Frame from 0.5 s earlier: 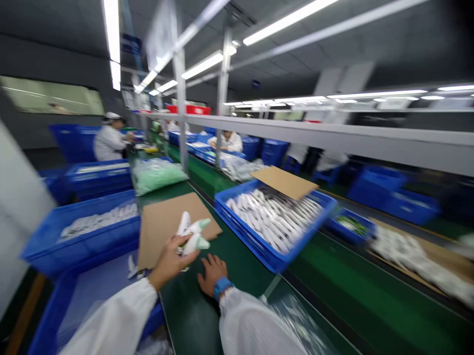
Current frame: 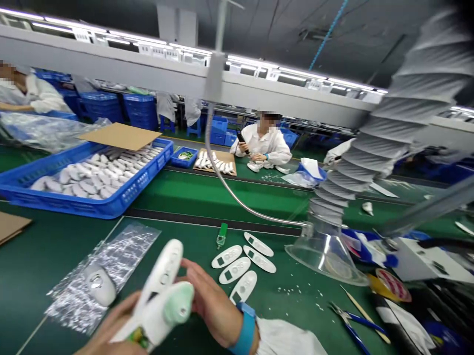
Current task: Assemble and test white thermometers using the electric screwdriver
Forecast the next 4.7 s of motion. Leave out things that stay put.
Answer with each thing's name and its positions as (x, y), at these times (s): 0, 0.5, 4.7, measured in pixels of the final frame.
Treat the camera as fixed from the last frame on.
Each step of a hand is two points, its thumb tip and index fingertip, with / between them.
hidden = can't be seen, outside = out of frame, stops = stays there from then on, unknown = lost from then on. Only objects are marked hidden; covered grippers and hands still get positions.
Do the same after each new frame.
white thermometer with green-lit display: (70, 321) outside hidden
white thermometer: (77, 288) (243, 320) hidden
white thermometer: (102, 320) outside outside
right hand: (190, 268)/(174, 265) (335, 340)/(316, 326) outside

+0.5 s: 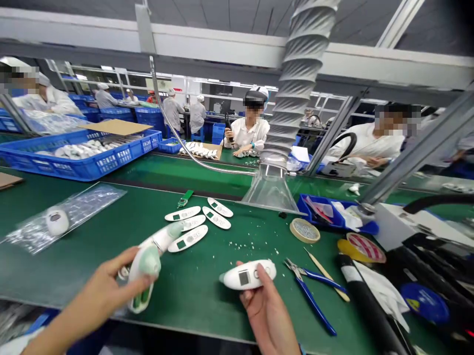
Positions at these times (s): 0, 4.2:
white thermometer: (249, 275) outside
right hand: (254, 263)/(248, 262) outside

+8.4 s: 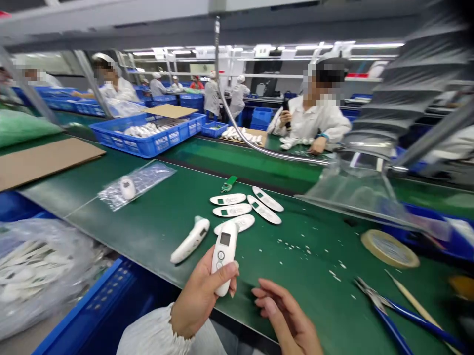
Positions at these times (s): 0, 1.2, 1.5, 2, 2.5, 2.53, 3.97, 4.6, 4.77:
white thermometer with green-lit display: (224, 256) (281, 284) (280, 285) (280, 284) (282, 286) (282, 286) (297, 289) (306, 281) (303, 272)
left hand: (235, 260)/(234, 256) (299, 303)/(293, 277) (290, 290)/(288, 273) (288, 287)/(284, 268) (290, 290)/(286, 270) (291, 290)/(286, 270) (315, 294)/(305, 285) (324, 289)/(314, 275) (320, 284)/(310, 266)

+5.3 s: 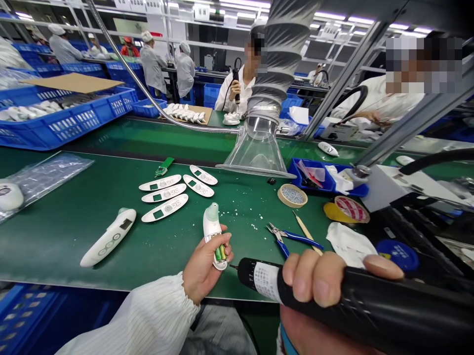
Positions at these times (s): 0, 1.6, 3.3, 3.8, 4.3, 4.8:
white thermometer with green-lit display: (215, 238) (182, 247) (178, 277) (136, 292) (154, 294) (152, 324)
black electric screwdriver: hidden (258, 279) (253, 261) stops
left hand: (232, 234)/(226, 228) (189, 231)/(195, 229) (196, 289)/(198, 288) (158, 247)/(152, 223) (172, 256)/(164, 229) (169, 282)/(168, 253)
right hand: (411, 297)/(377, 273) (240, 284)/(232, 277) (170, 281)/(169, 253) (219, 242)/(220, 231) (147, 296)/(151, 303) (143, 325)/(151, 329)

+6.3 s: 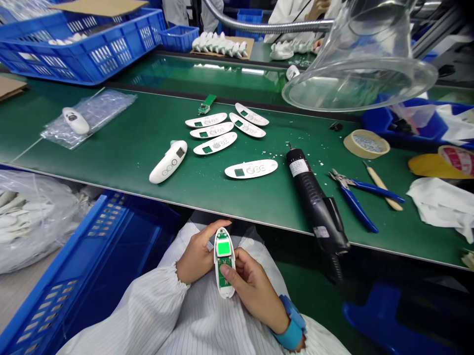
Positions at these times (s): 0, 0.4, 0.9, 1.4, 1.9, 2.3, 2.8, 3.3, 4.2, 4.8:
white thermometer with green-lit display: (224, 262) (225, 259) (226, 257) (227, 261) (227, 260) (227, 259) (227, 257) stops
right hand: (222, 264)/(224, 267) (223, 261)/(224, 264) (224, 259)/(225, 262) (225, 260)/(228, 264) (224, 259)/(226, 262) stops

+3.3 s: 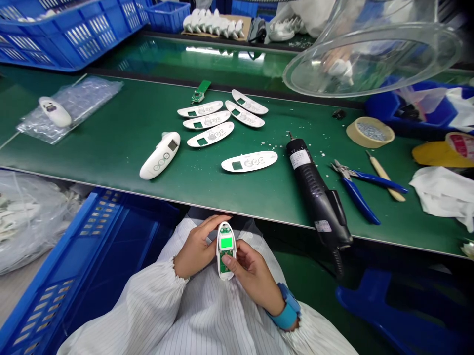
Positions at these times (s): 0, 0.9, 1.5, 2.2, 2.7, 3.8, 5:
left hand: (221, 236)/(231, 217) (221, 235)/(232, 218) (224, 238)/(230, 219) (228, 240)/(231, 221) (230, 240)/(232, 225) (228, 242)/(231, 221) (227, 245)/(231, 223)

